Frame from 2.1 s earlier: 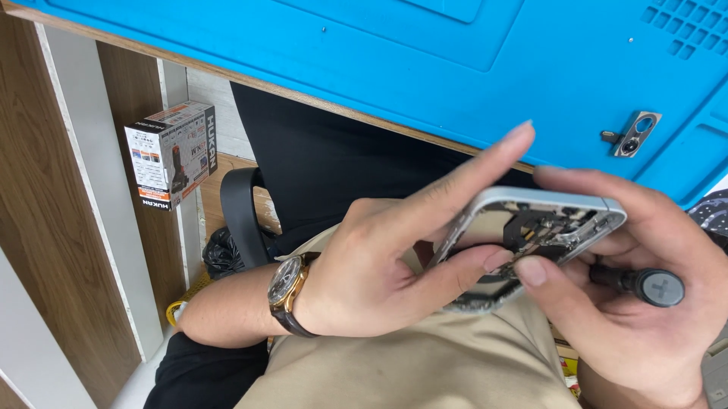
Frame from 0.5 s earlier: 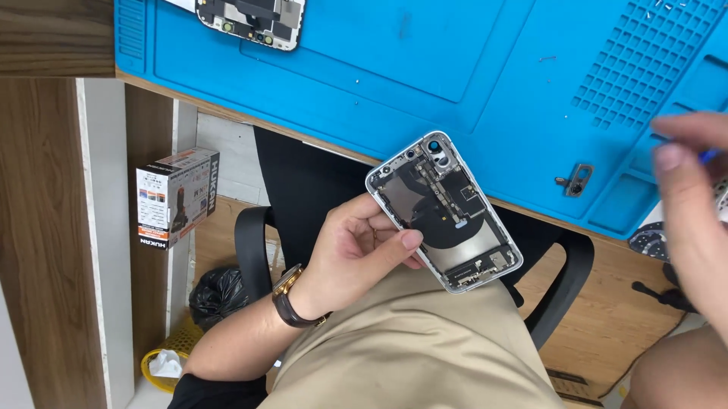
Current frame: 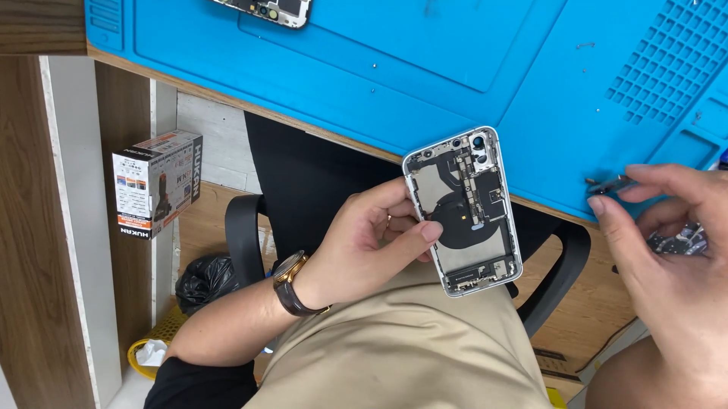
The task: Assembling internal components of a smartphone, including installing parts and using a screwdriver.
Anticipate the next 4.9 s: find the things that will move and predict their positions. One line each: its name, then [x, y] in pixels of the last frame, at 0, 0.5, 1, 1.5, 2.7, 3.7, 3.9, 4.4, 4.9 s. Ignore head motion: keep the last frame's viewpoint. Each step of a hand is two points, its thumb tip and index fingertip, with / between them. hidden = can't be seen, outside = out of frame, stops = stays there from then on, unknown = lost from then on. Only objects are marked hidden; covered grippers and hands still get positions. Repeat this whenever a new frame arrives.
open smartphone housing: [462, 211] [462, 213] [473, 209] [468, 212] [497, 260] [449, 251] [446, 249] stops
small metal camera bracket: [613, 184] [600, 211] [561, 193] [495, 161] hidden hidden hidden hidden hidden
left hand: [435, 226]/[447, 209] [438, 229]/[449, 211] [448, 227]/[456, 212] [440, 229]/[438, 225] [441, 271]/[462, 258] [457, 261]/[449, 241] [453, 256]/[445, 238] [448, 256]/[444, 238] [447, 255]/[440, 240]
right hand: [597, 201]/[630, 172] [620, 215]/[629, 205] [580, 205]/[579, 204] [508, 172]/[511, 170] [523, 239]/[532, 206] [481, 255]/[501, 245] [472, 249]/[493, 247] [477, 244]/[499, 250] [486, 255]/[508, 240]

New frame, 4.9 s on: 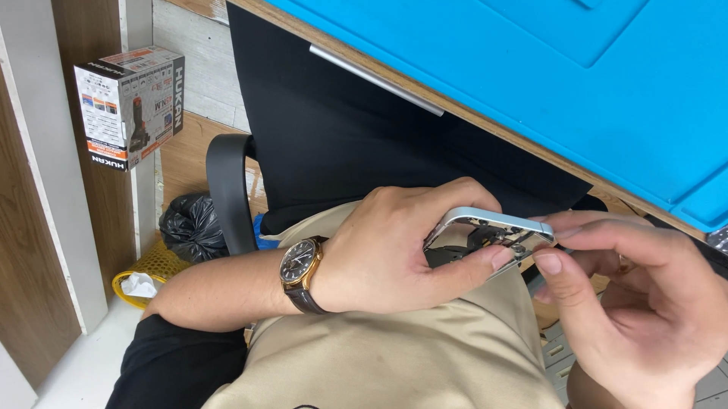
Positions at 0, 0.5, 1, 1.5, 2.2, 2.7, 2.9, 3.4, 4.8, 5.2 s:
open smartphone housing: [488, 236] [490, 242] [488, 247] [491, 246] [485, 262] [516, 268] [520, 265] [523, 264] [591, 127] [598, 115]
small metal camera bracket: hidden hidden [533, 228] [540, 230] hidden hidden hidden hidden [550, 29] [591, 26]
left hand: [502, 250]/[488, 225] [513, 262]/[489, 237] [505, 229]/[501, 220] [497, 230]/[499, 213] [517, 236]/[512, 221] [562, 267]/[568, 244] [559, 269]/[573, 249] [556, 266]/[569, 248] [570, 172]/[576, 176] [606, 195]/[583, 208]
right hand: [541, 247]/[575, 232] [538, 250]/[546, 221] [526, 244]/[560, 212] [534, 242]/[543, 237] [542, 276]/[548, 221] [566, 261]/[582, 221] [563, 257]/[580, 228] [564, 252]/[580, 229] outside unknown

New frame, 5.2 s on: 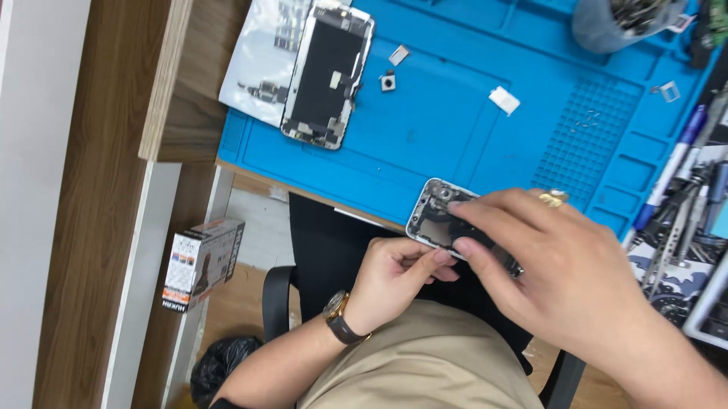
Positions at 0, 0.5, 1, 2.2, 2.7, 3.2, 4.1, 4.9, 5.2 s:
small metal camera bracket: [444, 193] [419, 205] stops
white glue tube: hidden hidden hidden [534, 374] [532, 312] [541, 312] [537, 302] [523, 302] [524, 301]
left hand: [447, 254]/[454, 266] [455, 322]/[445, 334] [314, 314]/[356, 268] [412, 280]/[394, 306] [332, 259]/[330, 279] [328, 259]/[328, 277] stops
right hand: [467, 241]/[458, 208] outside unknown

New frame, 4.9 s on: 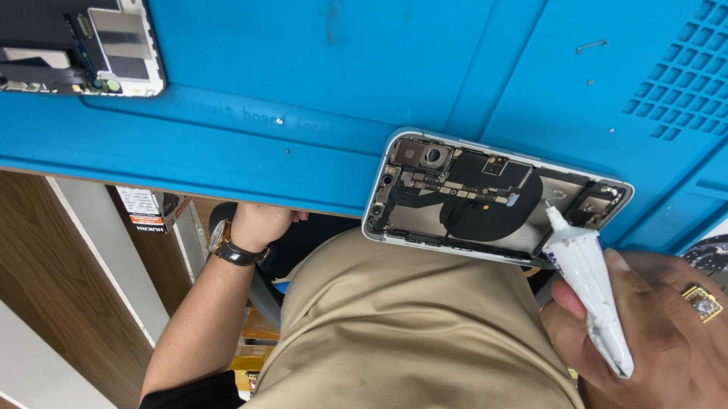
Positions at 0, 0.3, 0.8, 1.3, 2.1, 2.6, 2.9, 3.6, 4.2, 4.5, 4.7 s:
white glue tube: [589, 286] [592, 290] [598, 290] [594, 293] [587, 297] [587, 301] [575, 300] [574, 301] [584, 307] [576, 309] [566, 309]
right hand: [559, 283]/[605, 249] [566, 282]/[607, 253] [575, 280]/[602, 262] [574, 283]/[603, 256] [553, 290]/[604, 256] [557, 289]/[599, 260] [542, 302]/[596, 259] [542, 306]/[593, 261] [554, 308]/[601, 261] [541, 312]/[590, 266] [533, 312]/[580, 274]

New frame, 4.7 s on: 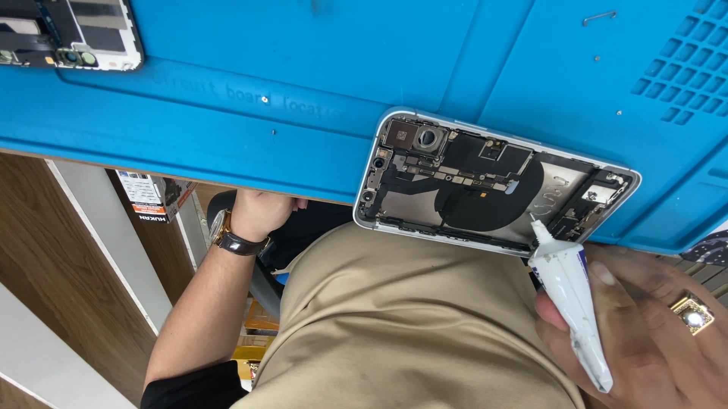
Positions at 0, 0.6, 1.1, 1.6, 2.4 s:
white glue tube: [570, 302] [578, 306] [571, 308] [565, 310] [582, 318]
right hand: [534, 304]/[586, 266] [545, 309]/[596, 265] [535, 312]/[588, 269] [530, 311]/[581, 273] [548, 327]/[567, 270]

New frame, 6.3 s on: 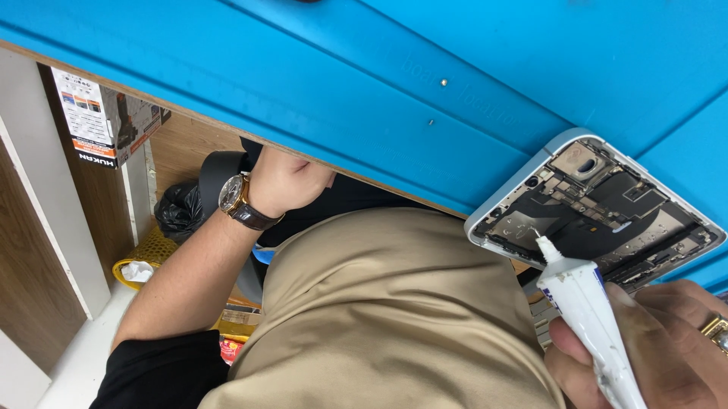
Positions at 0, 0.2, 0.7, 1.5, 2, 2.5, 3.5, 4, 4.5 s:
white glue tube: [590, 326] [590, 329] [580, 332] [591, 340] [579, 339] [604, 395] outside outside outside
small white glue cap: hidden hidden hidden hidden hidden [378, 246] outside outside outside
left hand: [329, 138]/[322, 182] [331, 138]/[321, 183] [335, 140]/[325, 185] [340, 144]/[327, 186] [338, 146]/[334, 169] [361, 251]/[361, 262] outside outside outside
right hand: [546, 325]/[585, 279] [552, 323]/[577, 288] [555, 332]/[597, 287] [560, 344]/[598, 297] [549, 339]/[588, 295] unknown

